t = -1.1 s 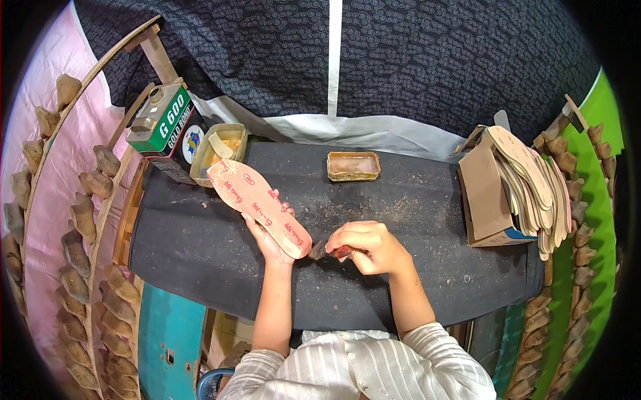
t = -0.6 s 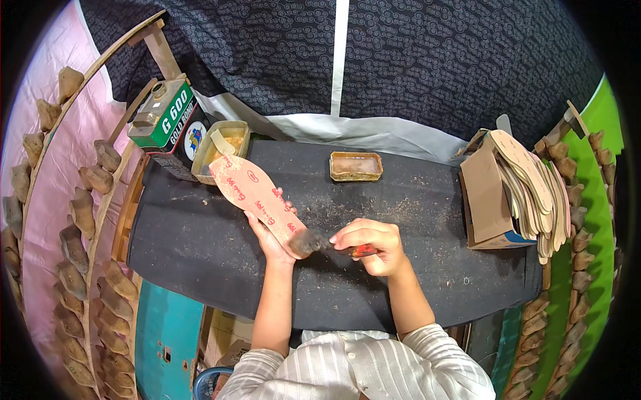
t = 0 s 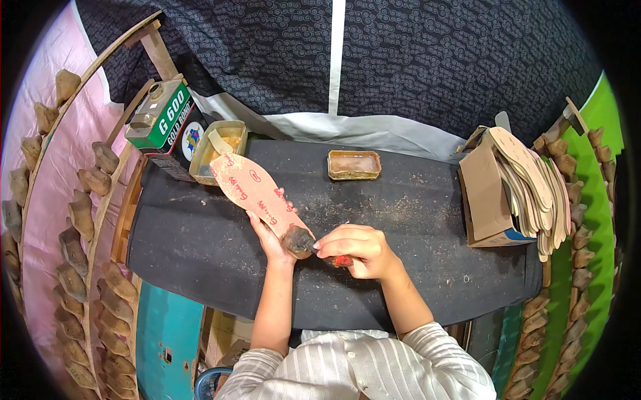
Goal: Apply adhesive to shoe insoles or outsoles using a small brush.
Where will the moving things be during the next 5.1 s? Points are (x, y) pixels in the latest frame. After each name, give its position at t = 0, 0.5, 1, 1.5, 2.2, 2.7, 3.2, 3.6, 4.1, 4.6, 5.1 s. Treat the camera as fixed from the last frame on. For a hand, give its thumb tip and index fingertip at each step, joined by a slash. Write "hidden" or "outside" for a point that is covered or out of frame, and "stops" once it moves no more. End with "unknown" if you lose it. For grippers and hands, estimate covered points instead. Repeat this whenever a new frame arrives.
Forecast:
pink insole with red lettering: (260, 201) (258, 204) (257, 205) (259, 205) (257, 205) (254, 205) (257, 206) (265, 201) (263, 202) (285, 201) (285, 201)
small brush with red-tipped handle: (319, 251) (319, 256) (321, 258) (314, 257) (323, 259) (323, 259) (325, 260) (314, 246) (348, 226) (383, 172) (380, 174)
left hand: (244, 211)/(269, 189) (241, 211)/(267, 190) (240, 212)/(264, 190) (240, 212)/(264, 191) (237, 211)/(264, 190) (236, 212)/(262, 191) (238, 212)/(263, 191) (247, 211)/(271, 190) (243, 210)/(270, 189) (261, 207)/(297, 192) (262, 206)/(296, 192)
right hand: (342, 253)/(323, 253) (341, 256)/(323, 256) (340, 259)/(323, 258) (340, 265)/(320, 263) (347, 263)/(328, 262) (348, 264)/(328, 265) (353, 259)/(333, 261) (340, 255)/(322, 250) (375, 230)/(358, 224) (392, 180)/(392, 171) (381, 183)/(387, 173)

